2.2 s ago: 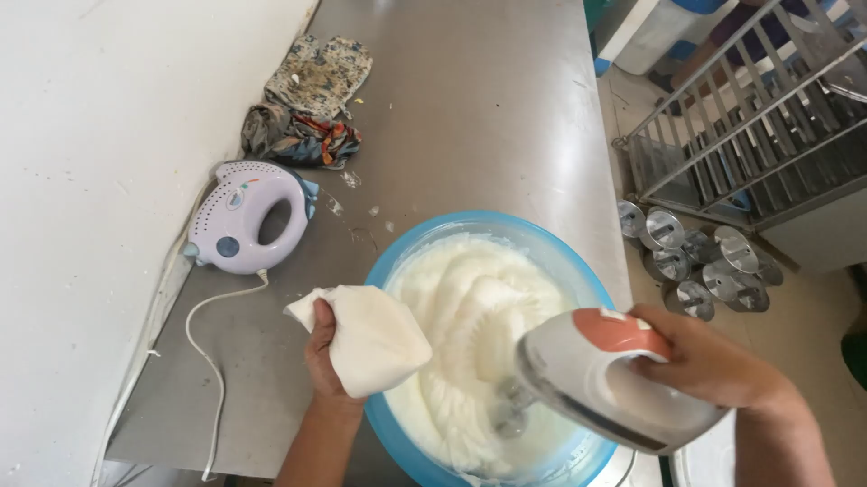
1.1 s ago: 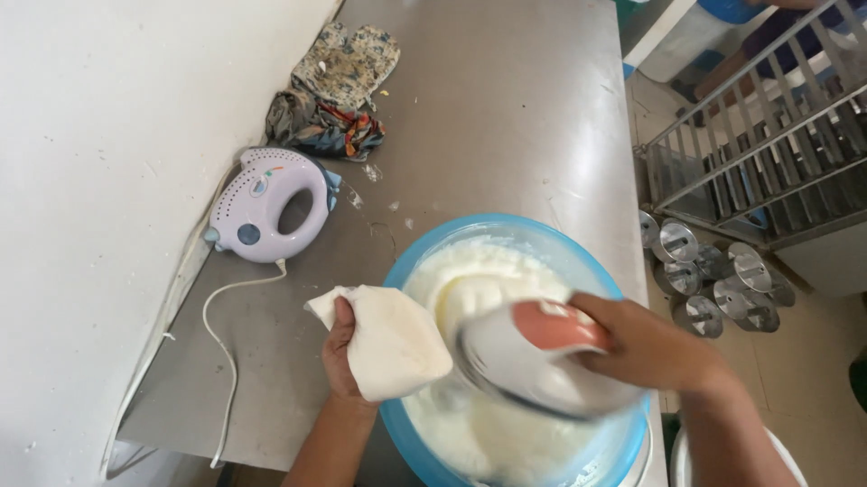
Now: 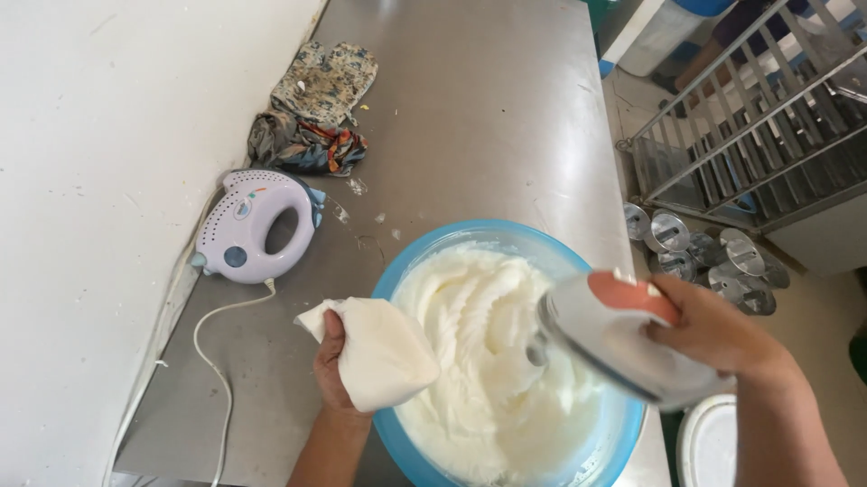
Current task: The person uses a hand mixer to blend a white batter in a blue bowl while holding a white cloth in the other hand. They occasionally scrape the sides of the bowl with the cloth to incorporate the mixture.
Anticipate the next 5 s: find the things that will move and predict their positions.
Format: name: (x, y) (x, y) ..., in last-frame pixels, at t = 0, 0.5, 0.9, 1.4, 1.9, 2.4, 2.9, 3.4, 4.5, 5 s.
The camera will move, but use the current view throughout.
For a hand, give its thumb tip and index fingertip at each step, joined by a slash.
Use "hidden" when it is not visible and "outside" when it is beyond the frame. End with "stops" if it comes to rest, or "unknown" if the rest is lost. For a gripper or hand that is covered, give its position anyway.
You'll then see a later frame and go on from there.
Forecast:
white and orange hand mixer: (623, 335) (578, 397) (515, 314) (618, 445) (614, 450) (614, 446) (537, 285) (554, 317) (500, 341) (493, 303)
white cloth-like plastic bag: (378, 352) (379, 351) (384, 342) (568, 284) (576, 300) (500, 289) (392, 348) (389, 345) (380, 350) (383, 351)
left hand: (330, 314)/(358, 309) (329, 316)/(359, 306) (325, 310)/(367, 288) (547, 286)/(577, 274) (551, 302)/(585, 281) (499, 264)/(500, 250) (338, 312)/(363, 308) (339, 306)/(367, 302) (327, 312)/(360, 304) (328, 312)/(363, 306)
right hand: (650, 330)/(632, 310) (601, 380)/(581, 353) (543, 335)/(536, 290) (661, 469)/(659, 440) (661, 478)/(665, 455) (650, 475)/(653, 440) (559, 296)/(570, 279) (594, 328)/(586, 316) (529, 341)/(514, 319) (528, 318)/(521, 296)

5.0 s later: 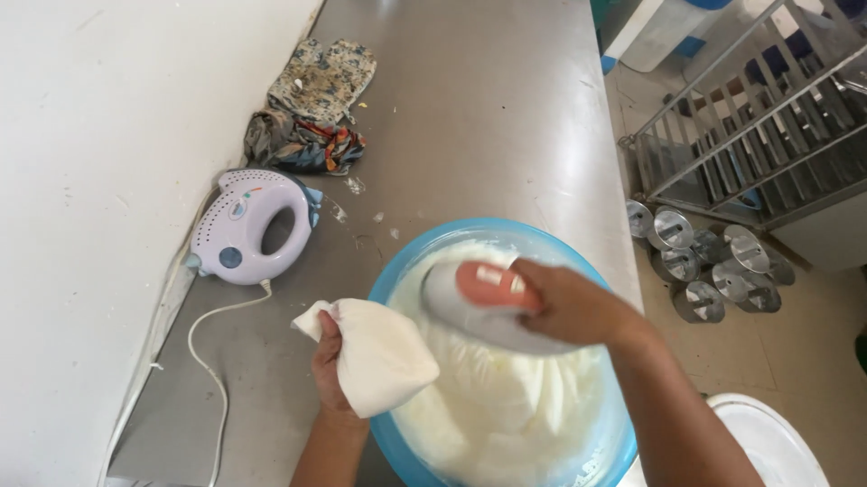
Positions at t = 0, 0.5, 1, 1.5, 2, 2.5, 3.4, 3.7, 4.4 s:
white and orange hand mixer: (490, 304) (513, 288) (574, 308) (586, 295) (549, 274) (632, 453) (628, 461) (627, 459) (576, 300)
white cloth-like plastic bag: (379, 354) (377, 355) (382, 351) (386, 352) (386, 351) (500, 319) (586, 320) (549, 322) (445, 317)
left hand: (323, 316)/(358, 309) (325, 315)/(357, 309) (329, 311)/(360, 306) (330, 315)/(363, 307) (329, 314)/(361, 308) (521, 314)/(522, 293) (558, 321)/(596, 306) (533, 308)/(573, 294) (404, 277)/(414, 289)
right hand: (526, 319)/(519, 297) (544, 305)/(538, 282) (607, 326)/(600, 312) (619, 312)/(609, 295) (576, 279)/(573, 259) outside/(663, 448) outside/(666, 459) outside/(668, 461) (601, 314)/(611, 294)

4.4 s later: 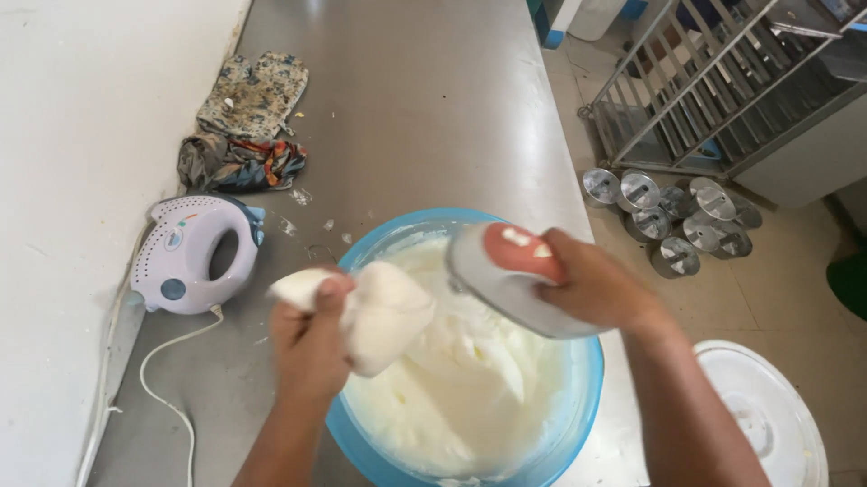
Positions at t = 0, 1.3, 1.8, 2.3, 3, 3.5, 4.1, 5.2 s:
white and orange hand mixer: (518, 277) (566, 326) (552, 365) (428, 275) (551, 273) (518, 331) (538, 290) (572, 423)
white cloth-like plastic bag: (379, 314) (331, 380) (327, 383) (329, 385) (329, 387) (332, 384) (331, 382) (469, 302)
left hand: (329, 282)/(347, 292) (256, 338)/(278, 355) (256, 339)/(277, 356) (257, 343)/(277, 362) (258, 342)/(276, 361) (260, 341)/(280, 359) (260, 338)/(280, 357) (484, 294)/(469, 293)
right hand: (541, 288)/(550, 266) (593, 305)/(575, 305) (576, 344)/(552, 337) (457, 274)/(454, 255) (576, 267)/(565, 250) (527, 310)/(518, 301) (557, 282)/(545, 268) (604, 453)/(596, 403)

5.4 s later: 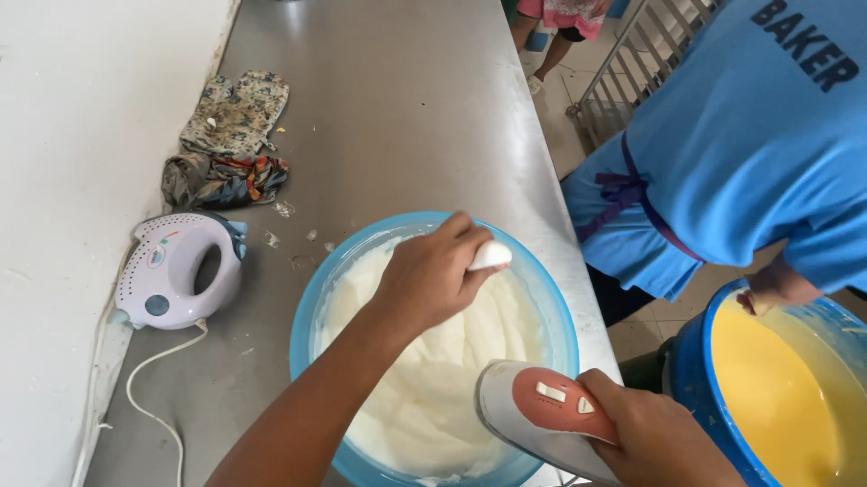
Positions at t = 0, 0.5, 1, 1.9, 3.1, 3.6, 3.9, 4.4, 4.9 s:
white and orange hand mixer: (545, 417) (548, 416) (551, 408) (488, 260) (516, 334) (522, 299) (509, 329) (548, 336) (514, 360)
white cloth-like plastic bag: (488, 257) (476, 270) (399, 311) (321, 372) (318, 379) stops
left hand: (500, 265)/(484, 254) (491, 266)/(482, 255) (385, 263)/(361, 312) (248, 326)/(276, 347) (249, 329)/(270, 356) (246, 332)/(273, 358) stops
right hand: (578, 439)/(575, 404) (581, 454)/(575, 403) (593, 423)/(582, 394) (510, 250)/(503, 235) (527, 314)/(517, 301) (543, 287)/(529, 276) (522, 309)/(513, 298) (558, 318)/(540, 297) (527, 341)/(516, 328)

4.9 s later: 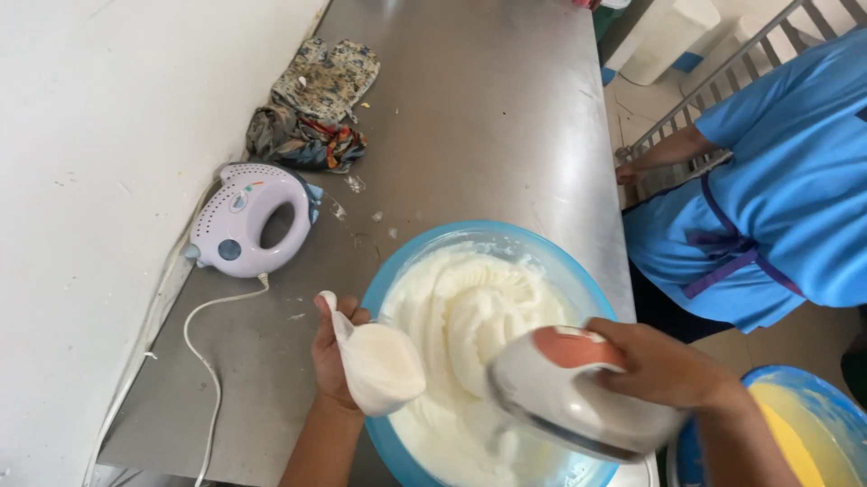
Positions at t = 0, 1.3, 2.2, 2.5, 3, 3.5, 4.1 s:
white and orange hand mixer: (577, 390) (509, 353) (622, 354) (520, 337) (614, 437) stops
white cloth-like plastic bag: (381, 365) (360, 385) (372, 374) (373, 377) (542, 280) (549, 325) (539, 293)
left hand: (318, 300)/(341, 333) (303, 320)/(329, 347) (318, 314)/(339, 345) (316, 314)/(339, 347) (562, 279)/(541, 253) (582, 292)/(553, 300) (561, 270)/(547, 279)
right hand: (596, 374)/(584, 358) (539, 357)/(528, 335) (644, 338)/(632, 333) (559, 348)/(548, 324) (642, 475)/(643, 423) (640, 477)/(647, 428) (636, 483)/(643, 418)

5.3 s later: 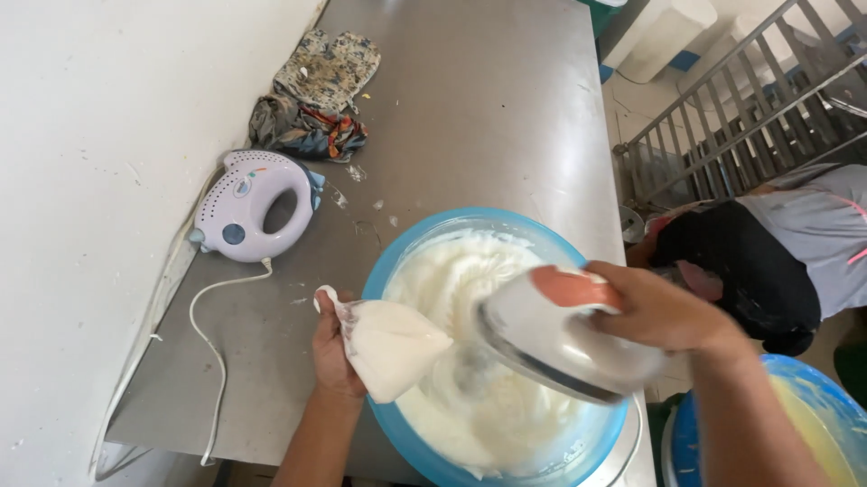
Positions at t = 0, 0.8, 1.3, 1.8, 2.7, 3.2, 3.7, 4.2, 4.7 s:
white and orange hand mixer: (566, 330) (524, 261) (533, 258) (537, 253) (585, 289) (579, 293) (581, 415) (602, 433) (599, 436)
white cloth-like plastic bag: (390, 346) (385, 352) (384, 356) (384, 357) (387, 358) (386, 359) (431, 317) (556, 287) (531, 276)
left hand: (320, 294)/(345, 312) (318, 299)/(336, 321) (316, 301)/(339, 315) (318, 301)/(339, 315) (321, 300)/(345, 314) (322, 299)/(342, 324) (441, 286)/(442, 301) (569, 293)/(543, 295) (547, 274)/(530, 293)
right hand: (588, 314)/(574, 295) (539, 265)/(528, 235) (550, 256)/(548, 244) (550, 253)/(544, 234) (604, 286)/(574, 259) (602, 283)/(585, 273) (614, 431)/(596, 402) (632, 484)/(622, 423) (628, 485)/(620, 426)

